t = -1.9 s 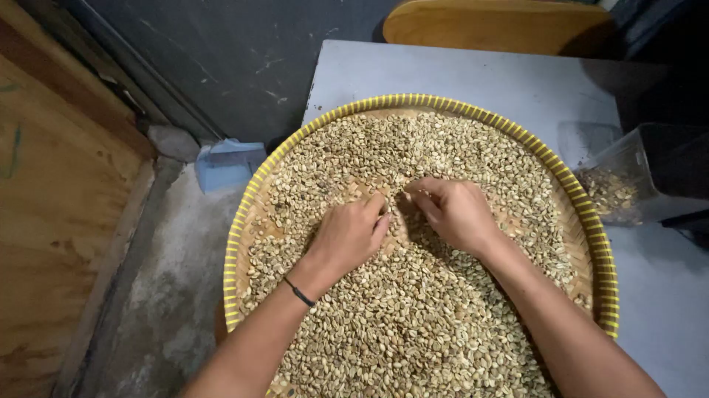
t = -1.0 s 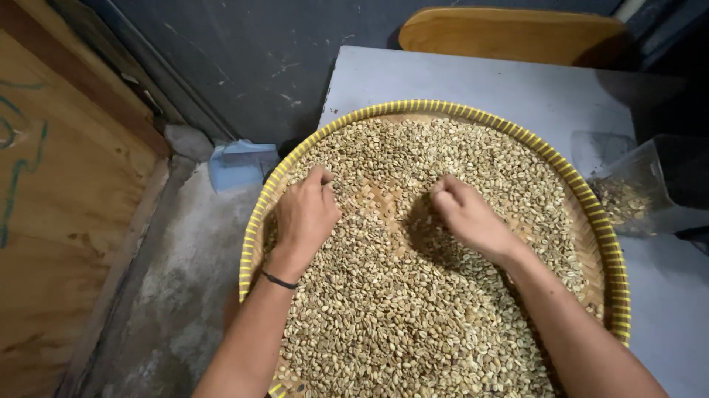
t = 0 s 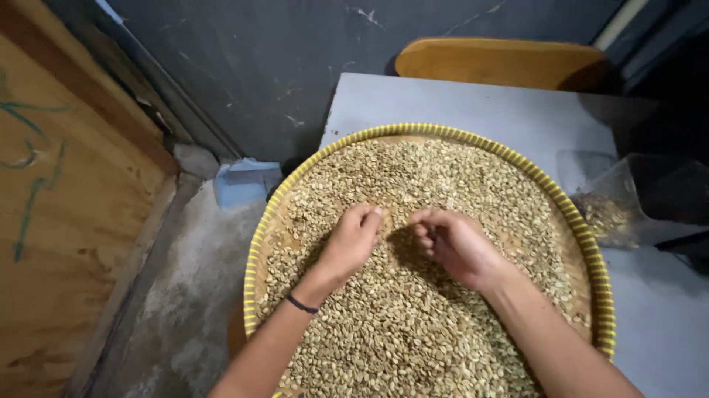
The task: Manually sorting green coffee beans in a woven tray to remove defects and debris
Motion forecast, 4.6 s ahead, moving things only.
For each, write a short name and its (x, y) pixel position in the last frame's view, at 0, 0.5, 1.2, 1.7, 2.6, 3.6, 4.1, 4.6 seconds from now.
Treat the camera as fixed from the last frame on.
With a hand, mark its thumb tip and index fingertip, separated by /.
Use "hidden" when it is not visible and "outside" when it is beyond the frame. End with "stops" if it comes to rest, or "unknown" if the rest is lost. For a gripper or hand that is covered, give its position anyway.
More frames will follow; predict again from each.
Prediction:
pile of green coffee beans: (419, 296) (419, 296) (426, 270) (429, 286) (414, 263) (412, 270) (417, 282) (415, 278)
left hand: (376, 213)/(384, 222) (454, 230)/(446, 211) (508, 297)/(497, 246) (417, 244)/(399, 193) (428, 290)/(435, 257) (354, 195)/(344, 159) (391, 258)/(376, 215) (414, 293)/(405, 255)
right hand: (424, 220)/(413, 222) (431, 216)/(431, 217) (600, 173)/(598, 209) (627, 154)/(613, 171) (388, 178)/(380, 162) (347, 193)/(345, 162) (392, 255)/(383, 223) (398, 225)/(387, 212)

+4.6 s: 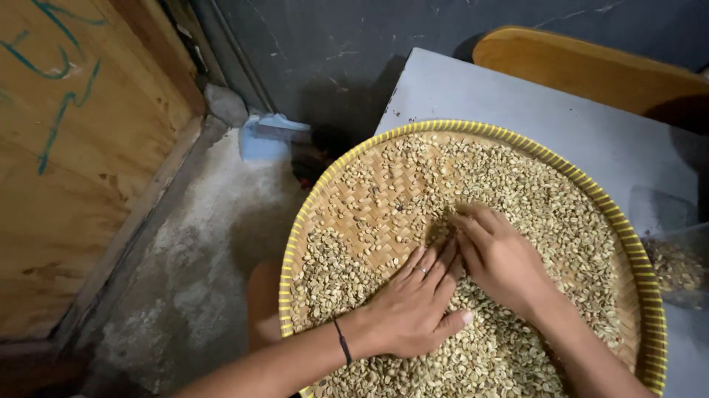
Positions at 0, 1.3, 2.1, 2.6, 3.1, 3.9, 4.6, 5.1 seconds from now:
left hand: (474, 314)/(460, 266) (451, 321)/(449, 262) (438, 310)/(447, 282) (376, 231)/(379, 224) (355, 225)/(356, 214) (354, 223)/(358, 210) (397, 219)/(405, 213) (397, 211)/(399, 208)
right hand: (461, 235)/(449, 218) (475, 277)/(469, 228) (474, 276)/(468, 232) (461, 236)/(459, 229) (387, 194)/(384, 188) (382, 204)/(387, 198) (460, 211)/(459, 200) (478, 210)/(462, 204)

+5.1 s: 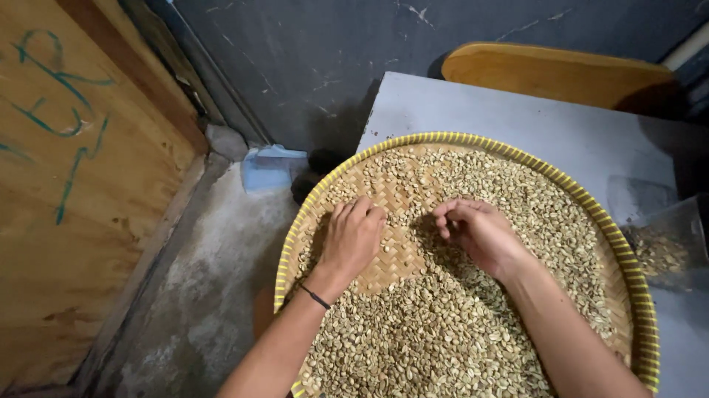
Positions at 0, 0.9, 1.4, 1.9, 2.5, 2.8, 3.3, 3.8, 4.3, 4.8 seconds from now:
left hand: (381, 226)/(383, 223) (376, 229)/(380, 223) (384, 228)/(384, 226) (384, 223)/(377, 220) (365, 212)/(371, 212) (371, 212)/(374, 216) (388, 223)/(397, 219) (382, 225)/(393, 222) (388, 240)/(397, 236) (405, 265)/(411, 266)
right hand: (451, 217)/(436, 214) (395, 238)/(393, 227) (449, 211)/(440, 219) (419, 211)/(408, 205) (424, 210)/(425, 209) (431, 223)/(437, 226) (440, 228)/(429, 222) (427, 217)/(417, 213) (421, 228)/(431, 222) (469, 227)/(452, 232)

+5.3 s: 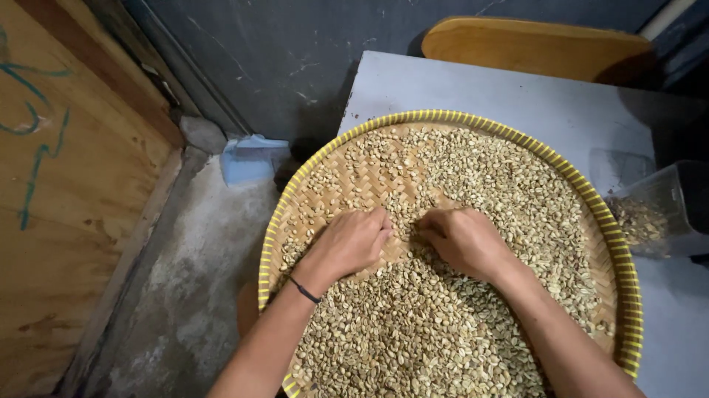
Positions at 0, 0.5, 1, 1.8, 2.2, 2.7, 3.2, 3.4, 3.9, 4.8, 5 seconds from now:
left hand: (386, 237)/(379, 237) (386, 233)/(379, 233) (373, 200)/(375, 207) (384, 221)/(391, 219) (386, 209)/(383, 209) (399, 211)/(404, 215) (437, 250)/(441, 247) (434, 245)/(432, 248) (422, 198)/(423, 211) (434, 234)/(433, 239) (425, 203)/(423, 217)
right hand: (420, 243)/(419, 241) (417, 231)/(411, 224) (420, 240)/(418, 231) (450, 211)/(449, 216) (467, 201)/(466, 198) (445, 231)/(440, 230) (480, 213)/(478, 215) (487, 209)/(489, 211) (467, 249)/(459, 245) (466, 236)/(456, 238) (452, 247)/(446, 245)

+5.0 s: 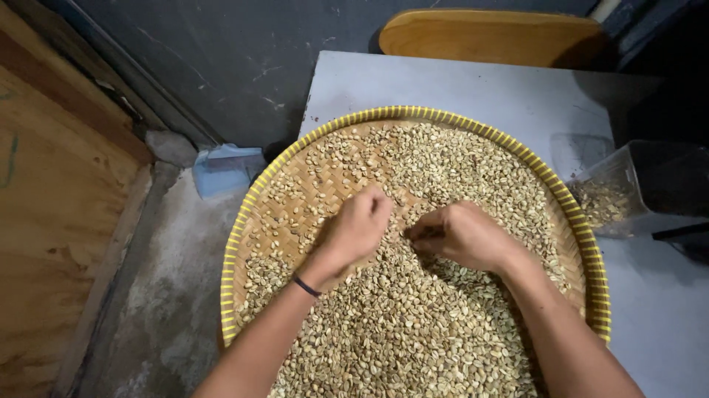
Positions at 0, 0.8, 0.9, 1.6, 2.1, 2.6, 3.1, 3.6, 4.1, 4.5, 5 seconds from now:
left hand: (386, 204)/(387, 219) (402, 251)/(401, 250) (395, 245)/(394, 250) (380, 242)/(381, 237) (365, 235)/(371, 234) (367, 235)/(371, 233) (357, 193)/(363, 199) (373, 246)/(370, 244) (371, 244)/(366, 247) (365, 212)/(364, 227) (375, 240)/(373, 242)
right hand: (416, 248)/(410, 245) (448, 210)/(445, 226) (441, 208)/(440, 229) (430, 216)/(429, 215) (401, 232)/(395, 222) (427, 206)/(421, 209) (402, 230)/(396, 229) (414, 232)/(413, 230) (419, 231)/(411, 228) (410, 239)/(405, 231) (412, 235)/(409, 231)

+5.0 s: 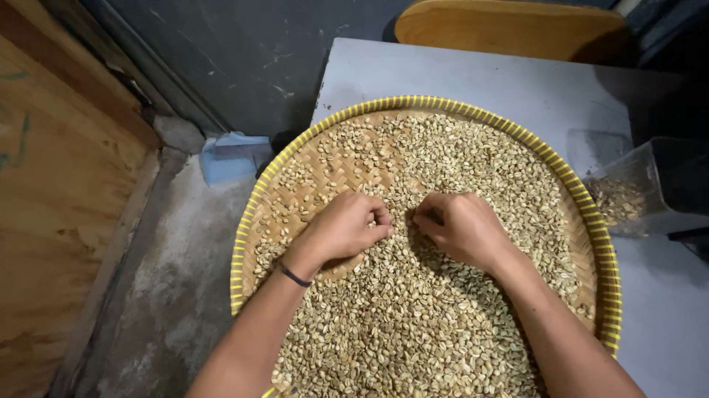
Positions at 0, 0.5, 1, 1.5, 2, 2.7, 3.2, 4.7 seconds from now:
left hand: (386, 231)/(384, 233) (379, 202)/(378, 209) (367, 206)/(376, 224) (370, 226)/(373, 227) (374, 222)/(374, 226) (379, 243)/(382, 239) (397, 275)/(400, 271) (379, 250)/(385, 245)
right hand: (423, 227)/(420, 223) (407, 219)/(398, 216) (386, 247)/(381, 243) (419, 225)/(415, 218) (395, 247)/(387, 245) (404, 244)/(403, 250) (428, 243)/(419, 247) (420, 231)/(414, 225)

